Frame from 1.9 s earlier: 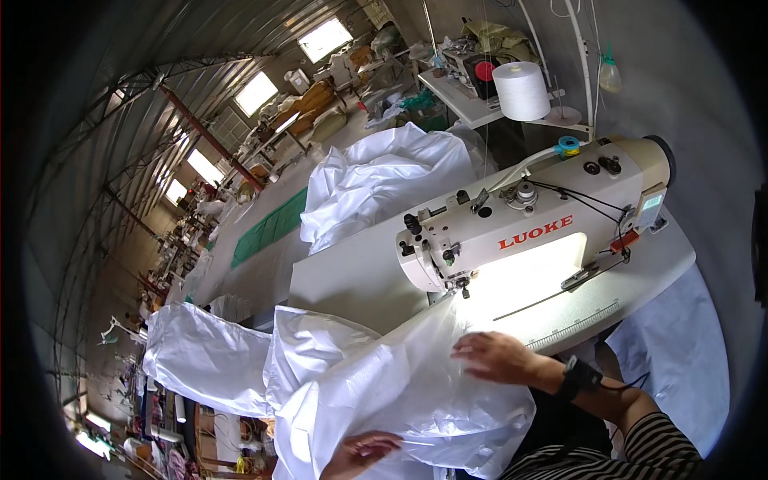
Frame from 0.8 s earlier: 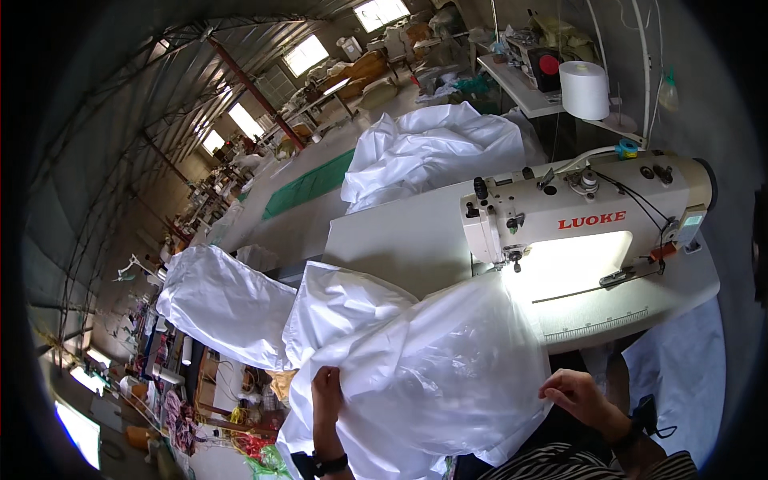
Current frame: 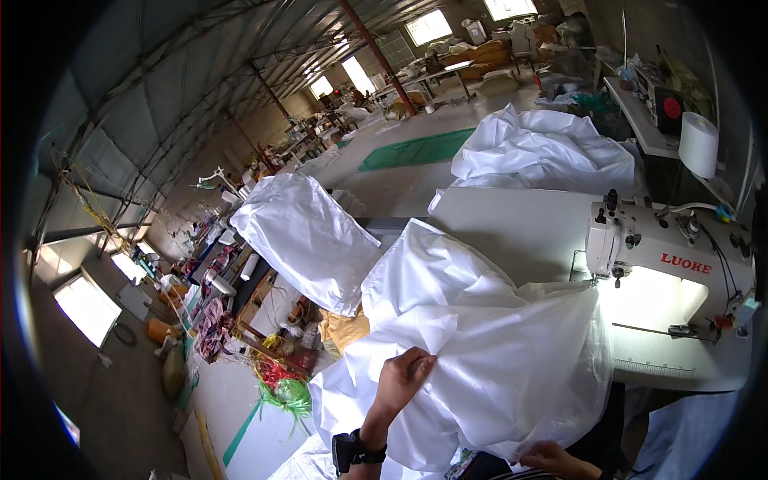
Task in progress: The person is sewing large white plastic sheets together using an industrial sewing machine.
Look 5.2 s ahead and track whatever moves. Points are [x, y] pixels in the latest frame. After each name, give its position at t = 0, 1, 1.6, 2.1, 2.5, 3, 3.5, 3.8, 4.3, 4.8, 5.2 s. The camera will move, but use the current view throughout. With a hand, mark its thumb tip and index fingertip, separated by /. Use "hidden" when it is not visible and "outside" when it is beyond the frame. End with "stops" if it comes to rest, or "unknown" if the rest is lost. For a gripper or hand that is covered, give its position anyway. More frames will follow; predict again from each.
large white plastic sheet: [462, 354] [486, 351] [494, 355] [498, 352] [505, 351] [501, 352] [509, 350] stops
left hand: [432, 361]/[427, 361] [465, 390]/[461, 384] [468, 390]/[470, 389] [474, 394]/[479, 396] [534, 418]/[534, 403] [507, 432]/[506, 420] [526, 429]/[528, 421] [527, 426]/[529, 423] [507, 408]/[508, 417] [517, 416]/[519, 414] [526, 425]/[528, 426]
right hand: [523, 458]/[519, 463] [539, 447]/[535, 429] [495, 427]/[481, 428] [528, 420]/[514, 413] [530, 461]/[535, 452] [595, 417]/[600, 419] [532, 463]/[534, 457] [551, 447]/[551, 434] [563, 421]/[557, 425] [554, 449]/[554, 446] [529, 462]/[536, 447]

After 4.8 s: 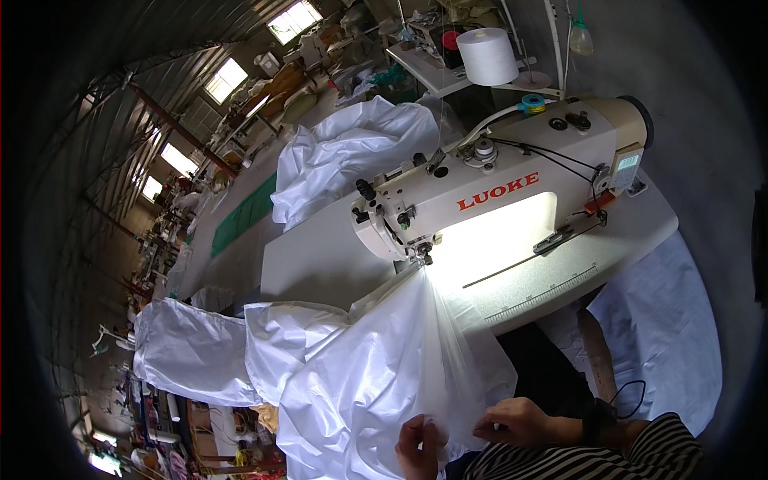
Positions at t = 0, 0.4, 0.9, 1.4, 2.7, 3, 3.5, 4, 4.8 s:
large white plastic sheet: [372, 370] [370, 371] [369, 368] [366, 374] [360, 385] [363, 388] [364, 388] [354, 391] [363, 367]
left hand: [423, 423]/[426, 418] [444, 421]/[448, 419] [416, 420]/[420, 422] [410, 426]/[397, 418] [417, 451]/[412, 438] [421, 431]/[409, 423] [431, 435]/[422, 424] [428, 436]/[428, 431] [435, 301]/[433, 284]
right hand: [479, 434]/[481, 428] [465, 456]/[459, 442] [479, 404]/[477, 406] [476, 416]/[483, 384] outside outside outside [460, 382]/[448, 386] [475, 381]/[489, 394]

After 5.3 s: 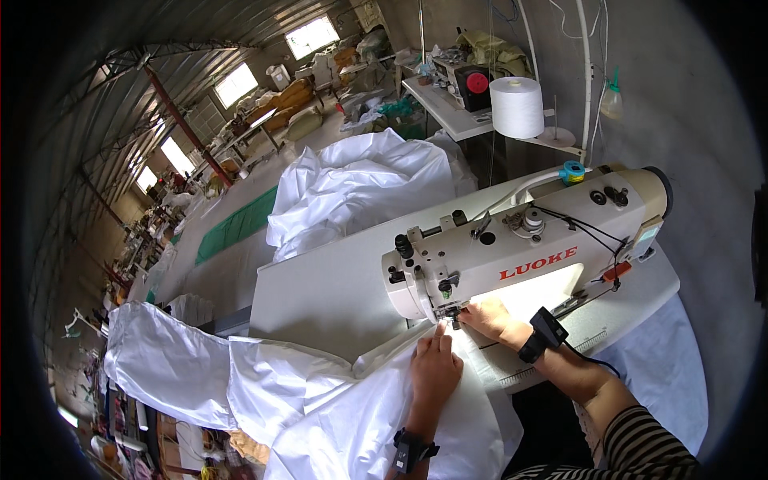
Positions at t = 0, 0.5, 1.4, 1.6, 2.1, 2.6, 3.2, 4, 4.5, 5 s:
left hand: [451, 354]/[447, 337] [447, 352]/[447, 340] [449, 349]/[447, 334] [452, 348]/[450, 330] [449, 351]/[447, 333] [447, 349]/[444, 332] [438, 355]/[445, 339] [431, 347]/[435, 334] outside outside
right hand: [456, 317]/[465, 314] [470, 337]/[473, 328] [465, 357]/[462, 337] [463, 354]/[461, 343] [460, 343]/[465, 340] [455, 347]/[454, 337] [460, 340]/[455, 330] [449, 370]/[442, 344] [507, 426]/[509, 421] [493, 456]/[492, 445]

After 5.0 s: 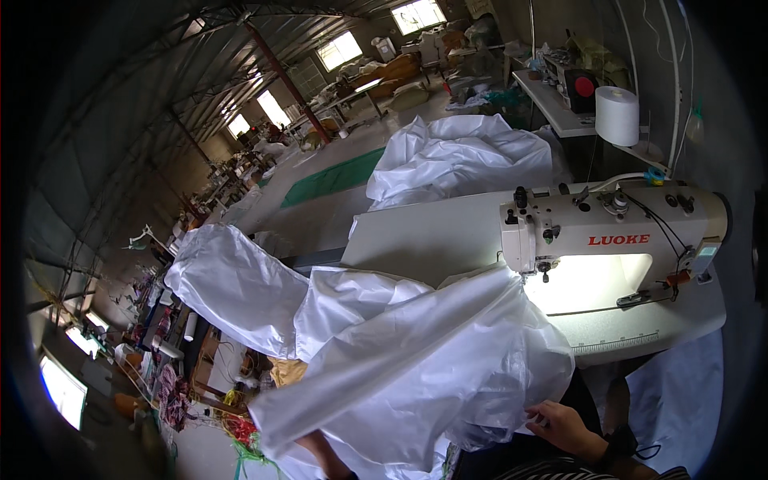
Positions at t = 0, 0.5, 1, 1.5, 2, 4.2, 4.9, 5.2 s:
large white plastic sheet: [420, 366] [393, 352] [407, 365] [414, 370] [426, 391] [428, 394] [421, 399] [419, 378]
left hand: [297, 417]/[296, 414] [351, 324]/[346, 309] [420, 416]/[417, 399] [401, 455]/[404, 443] outside/[474, 479] [433, 472]/[435, 468] outside/[489, 475] outside/[508, 479]
right hand: [529, 427]/[531, 416] [500, 448]/[506, 423] [505, 442]/[504, 437] [509, 470]/[509, 463] outside outside outside [492, 426]/[482, 420]

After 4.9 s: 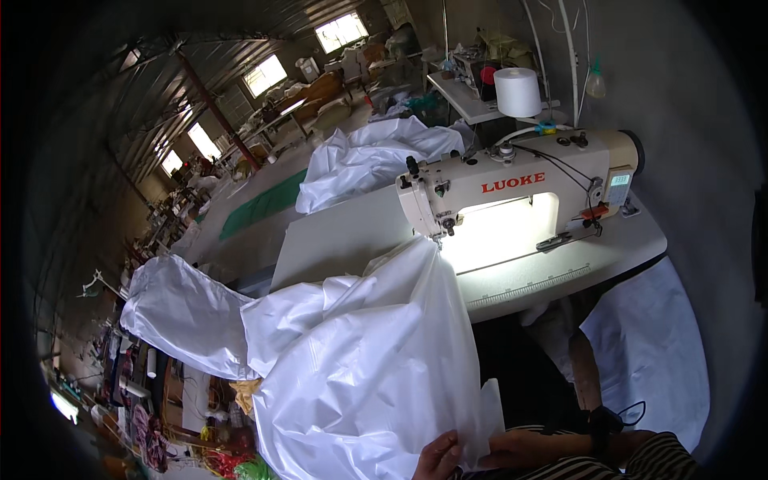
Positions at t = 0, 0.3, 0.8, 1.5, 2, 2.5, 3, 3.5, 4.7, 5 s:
large white plastic sheet: [366, 366] [360, 346] [368, 334] [353, 309] [365, 320] [373, 330] [388, 316] [371, 330] [383, 324] [382, 323]
left hand: [458, 445]/[457, 433] [470, 441]/[475, 429] [460, 432]/[462, 422] [446, 322]/[448, 315] [434, 391]/[436, 387] [423, 379]/[400, 368] [428, 388]/[428, 387] [380, 403]/[380, 397] [463, 404]/[463, 407] [461, 406]/[464, 405]
right hand: [488, 459]/[476, 455] [446, 385]/[436, 383] [461, 336]/[461, 311] [449, 292]/[449, 275] [482, 358]/[486, 336] [537, 343]/[538, 341] [454, 374]/[451, 372] [441, 379]/[440, 375] [499, 395]/[495, 386] [485, 408]/[478, 400]

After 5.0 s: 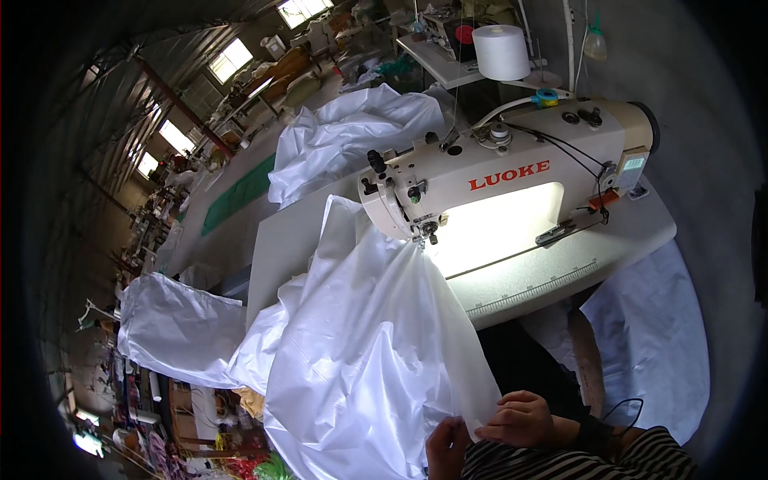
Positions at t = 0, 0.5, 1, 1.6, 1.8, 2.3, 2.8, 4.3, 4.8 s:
large white plastic sheet: [366, 348] [356, 341] [347, 331] [348, 322] [335, 318] [328, 314] [333, 318] [293, 330] [289, 323]
left hand: [459, 426]/[463, 423] [466, 425]/[468, 417] [457, 412]/[464, 401] [392, 336]/[367, 315] [382, 314]/[358, 293] [439, 321]/[429, 314] [411, 315]/[395, 296] [250, 423]/[231, 411] [223, 329]/[215, 329]
right hand: [485, 437]/[476, 431] [448, 396]/[437, 383] [460, 350]/[455, 320] [462, 345]/[453, 316] [446, 325]/[437, 297] [445, 290]/[442, 276] [451, 307]/[442, 285] [393, 365]/[386, 350] [409, 382]/[396, 384]

